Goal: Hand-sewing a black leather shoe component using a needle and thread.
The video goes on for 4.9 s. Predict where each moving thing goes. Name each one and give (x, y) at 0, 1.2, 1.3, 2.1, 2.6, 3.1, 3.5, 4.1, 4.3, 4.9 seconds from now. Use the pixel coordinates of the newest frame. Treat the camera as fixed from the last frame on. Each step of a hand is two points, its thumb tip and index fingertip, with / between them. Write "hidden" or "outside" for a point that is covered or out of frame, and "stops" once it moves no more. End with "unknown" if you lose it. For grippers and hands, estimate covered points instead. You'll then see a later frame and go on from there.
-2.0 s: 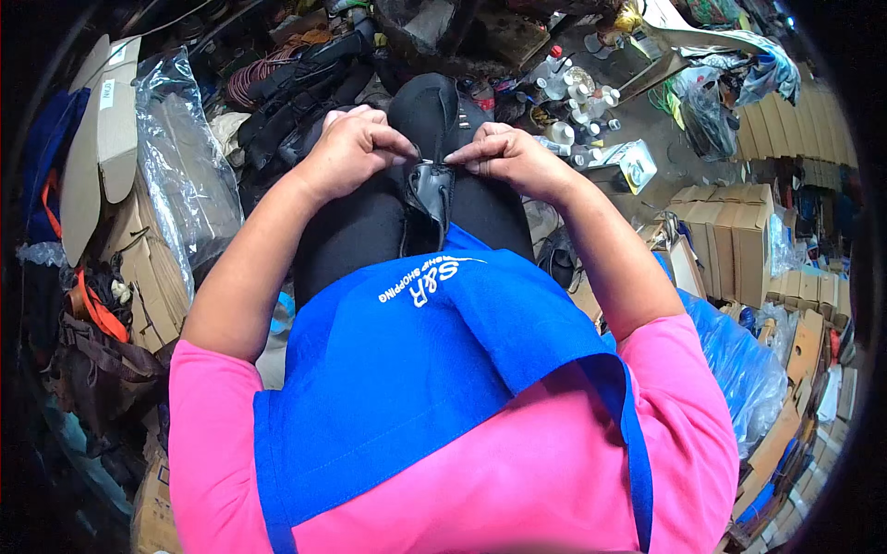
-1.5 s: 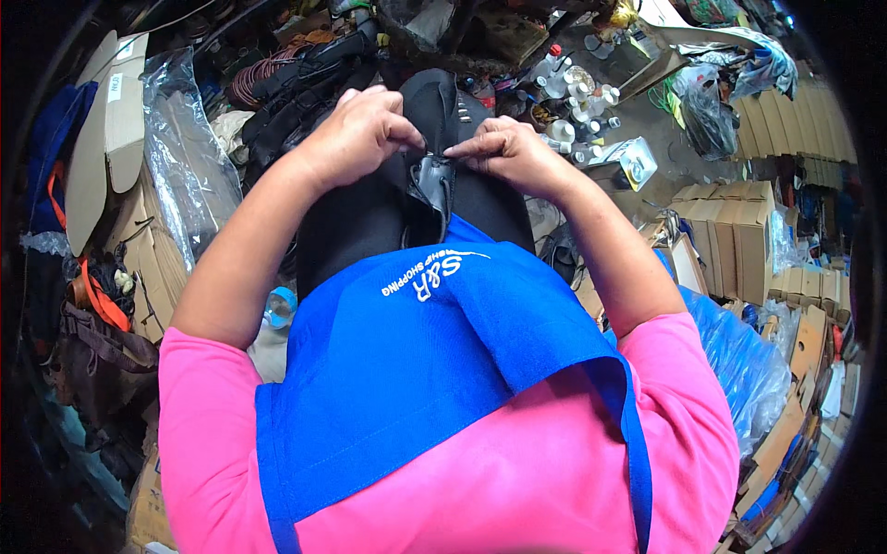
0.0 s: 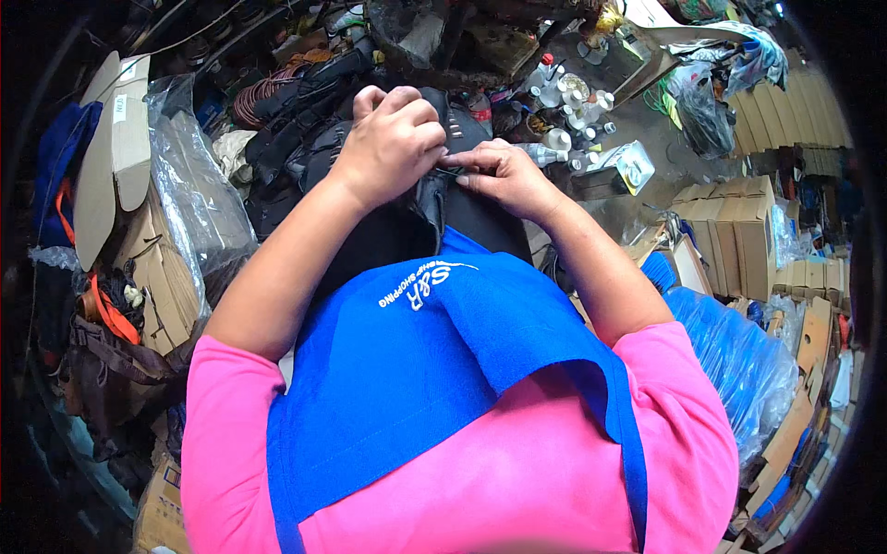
black thread: hidden (432, 170) (429, 170) (471, 182) (436, 172) (443, 167) (443, 161) (458, 174) (458, 167) (458, 164)
metal sewing needle: hidden (419, 170) (423, 170) (460, 168) hidden hidden hidden hidden hidden hidden
left hand: (438, 148)/(435, 142) (404, 176)/(409, 163) (405, 175)/(410, 162) (399, 170)/(409, 165) (399, 172)/(408, 170) (253, 192)/(260, 188) (227, 119)/(248, 123) unknown
right hand: (462, 186)/(444, 165) (446, 182)/(440, 165) (444, 177)/(441, 164) (495, 186)/(503, 180) (470, 167)/(464, 164) (573, 163)/(567, 160) (586, 45)/(561, 57) (698, 209)/(697, 198) (563, 188)/(556, 159) (531, 156)/(518, 137)

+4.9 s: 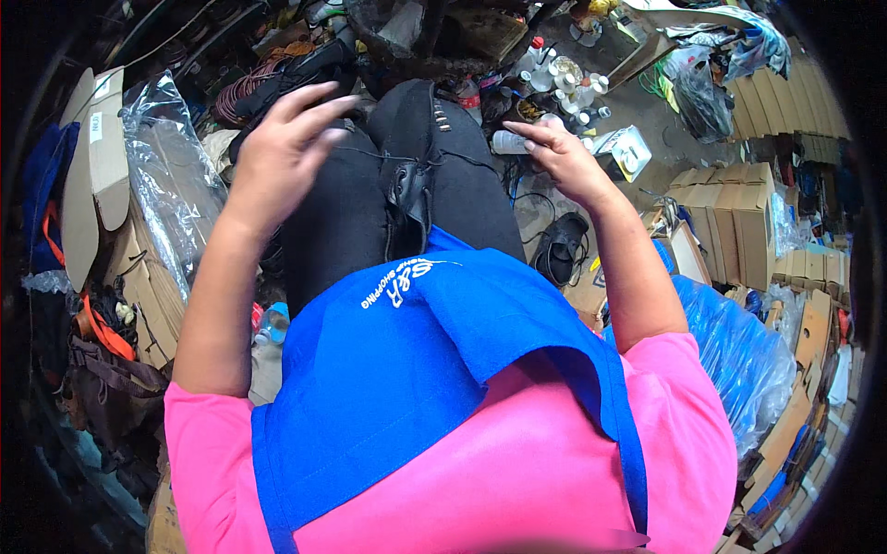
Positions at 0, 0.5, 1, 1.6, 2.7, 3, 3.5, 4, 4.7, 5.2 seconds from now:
black leather shoe piece: (409, 169) (409, 172) (410, 173) (410, 173) (407, 174) (407, 174) (407, 174) (407, 174) (429, 187) (421, 184)
black thread: (443, 157) (436, 159) (429, 166) (427, 167) (430, 169) (427, 155) (384, 164) (441, 177) stops
left hand: (334, 140)/(348, 111) (402, 160)/(406, 137) (408, 163)/(413, 150) (402, 165)/(426, 157) (341, 191)/(353, 171) (246, 116)/(279, 112) (259, 113)/(262, 144) (202, 197)/(181, 172) (429, 248)/(413, 180) (430, 155)/(433, 120)
right hand: (519, 147)/(505, 128) (451, 151)/(446, 143) (446, 168)/(442, 159) (455, 181)/(438, 173) (455, 178)/(467, 161) (527, 93)/(496, 96) (545, 114)/(543, 146) (526, 132)/(531, 86) (436, 143)/(459, 150) (439, 183)/(459, 174)

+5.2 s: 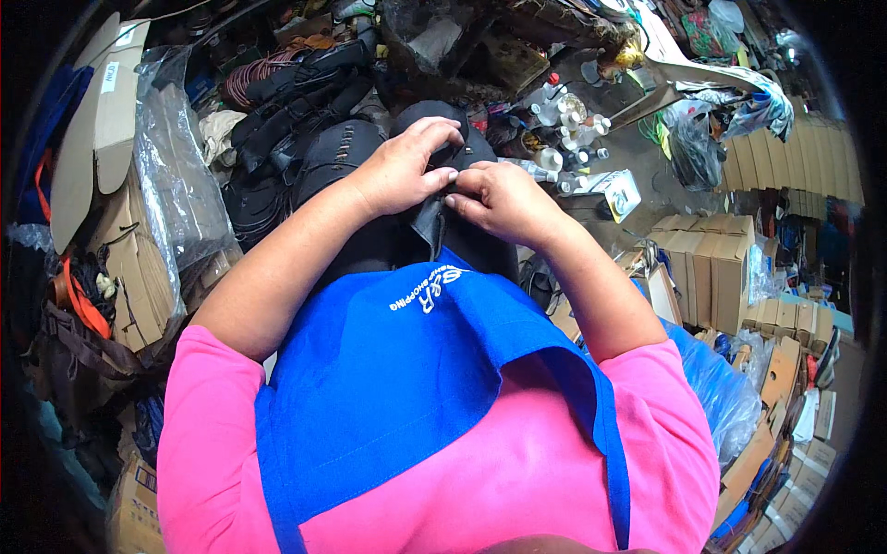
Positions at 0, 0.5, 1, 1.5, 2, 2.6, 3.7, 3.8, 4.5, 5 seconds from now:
black thread: (469, 196) (470, 191) (456, 195) (455, 195) (467, 206) (373, 173) (391, 167) (407, 170) (415, 168) (452, 196)
metal sewing needle: hidden (479, 191) (450, 186) (450, 187) (452, 184) (430, 180) (430, 180) (421, 173) (423, 182) (426, 180)
left hand: (447, 174)/(455, 141) (448, 175)/(458, 145) (430, 167)/(443, 154) (436, 168)/(451, 159) (424, 180)/(454, 158) (252, 122)/(259, 107) (364, 187)/(375, 177) (383, 180)/(396, 171) (389, 182)/(405, 175) (404, 178)/(415, 172)
right hand: (453, 203)/(471, 198) (498, 221)/(513, 225) (483, 202)/(468, 187) (473, 200)/(462, 187) (469, 196)/(456, 182) (466, 213)/(449, 193) (469, 217)/(448, 188) (474, 213)/(452, 191) (475, 194)/(450, 182) (467, 193)/(444, 180)

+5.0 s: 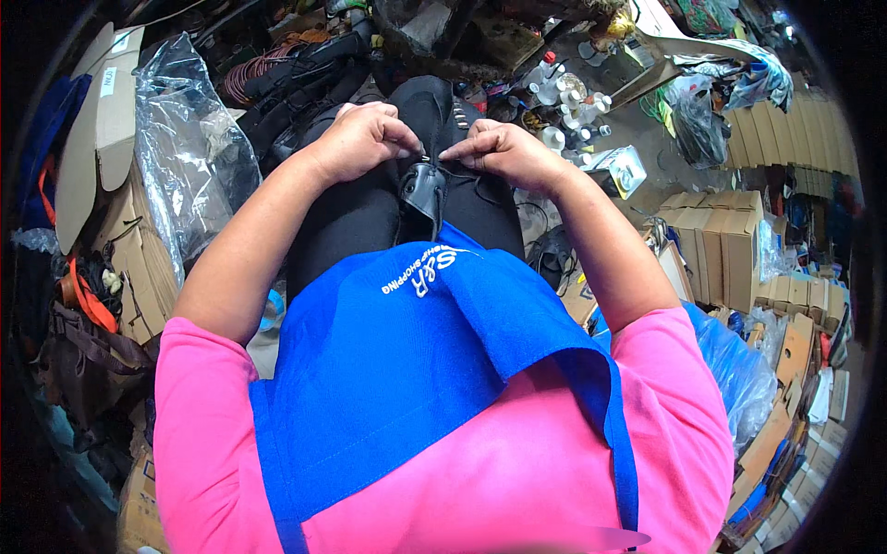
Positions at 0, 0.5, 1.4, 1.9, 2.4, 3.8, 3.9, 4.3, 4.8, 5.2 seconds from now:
black thread: (450, 170) (405, 135) (435, 163) (460, 180) (442, 159) (453, 153) (446, 156) (454, 165) stops
metal sewing needle: (424, 158) (419, 157) (433, 162) (459, 158) (447, 155) hidden hidden hidden hidden (470, 139)
left hand: (402, 157)/(412, 151) (388, 170)/(404, 156) (412, 160)/(405, 153) (404, 156)/(407, 149) (394, 159)/(398, 155) (106, 158)/(102, 150) (41, 191)/(36, 188) (349, 166)/(367, 126) (273, 160)/(265, 170) (404, 142)/(432, 108)
right hand: (467, 168)/(442, 157) (462, 180)/(445, 160) (450, 166)/(457, 165) (477, 204)/(491, 188) (479, 149)/(481, 138) (612, 182)/(610, 173) (667, 208)/(668, 203) (504, 181)/(496, 153) (487, 164)/(497, 172) (494, 144)/(479, 125)

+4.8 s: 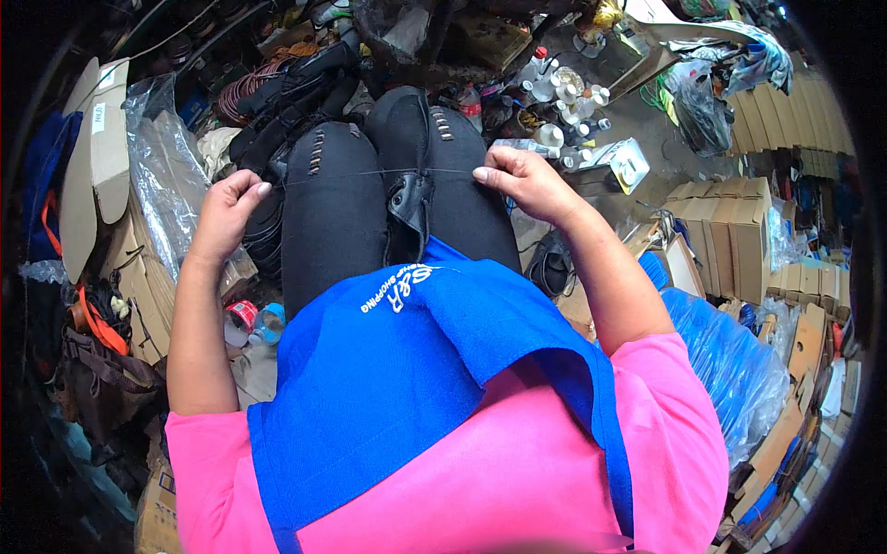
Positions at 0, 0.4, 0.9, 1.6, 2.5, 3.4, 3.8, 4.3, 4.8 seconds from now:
black thread: (443, 170) (445, 168) (435, 168) (425, 171) hidden (440, 162) (443, 165) (437, 166) (436, 166)
metal sewing needle: hidden (458, 147) (430, 162) (422, 171) hidden hidden hidden hidden hidden
left hand: (264, 183)/(258, 193) (388, 158)/(412, 121) (406, 164)/(409, 139) (406, 171)/(425, 159) (402, 153)/(419, 141) (357, 183)/(367, 147) (327, 164)/(332, 128) (254, 180)/(243, 187) (237, 131)/(240, 161)
right hand: (476, 172)/(488, 179) (481, 152)/(465, 133) (449, 162)/(443, 152) (448, 181)/(439, 170) (437, 171)/(435, 167) (519, 101)/(500, 109) (520, 102)/(513, 122) (521, 102)/(516, 125) (527, 121)/(525, 151)

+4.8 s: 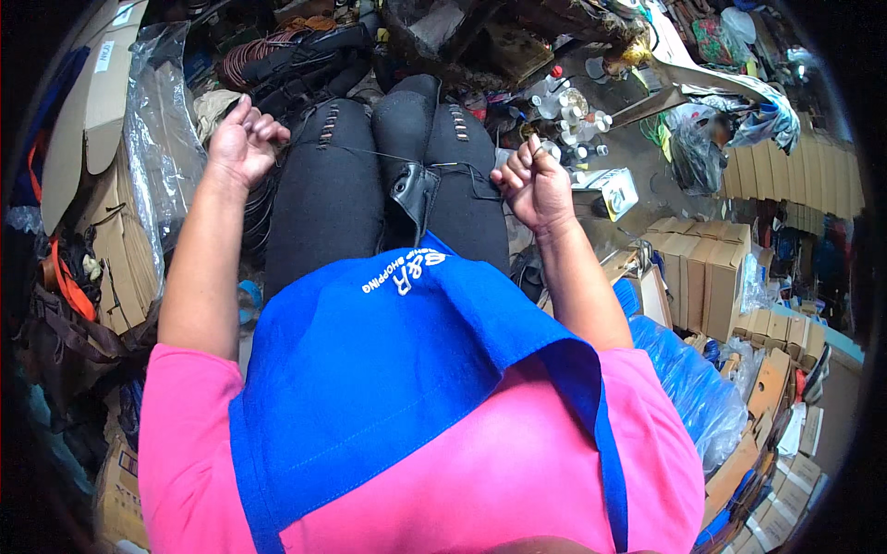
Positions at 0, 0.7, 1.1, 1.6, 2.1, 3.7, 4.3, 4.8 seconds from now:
black leather shoe piece: (413, 173) (434, 190) (438, 193) (432, 197) (428, 193) (431, 192) (433, 186) (432, 185)
black thread: (446, 166) (476, 183) (476, 183) (473, 185) (471, 186) (454, 192) (456, 185) (451, 180)
metal sewing needle: hidden hidden hidden hidden (473, 178) (449, 179) (453, 173) (453, 171)
left hand: (245, 92)/(242, 125) (421, 237)/(414, 186) (425, 241)/(422, 184) (451, 159)/(462, 119) (448, 154)/(464, 121) (437, 156)/(458, 154) (428, 161)/(458, 145) (427, 160)/(458, 139)
right hand: (541, 139)/(534, 167) (445, 146)/(469, 128) (450, 148)/(475, 134) (454, 188)/(463, 179) (494, 207)/(508, 208) (477, 195)/(466, 180) (478, 185)/(462, 170) (472, 188)/(464, 173)

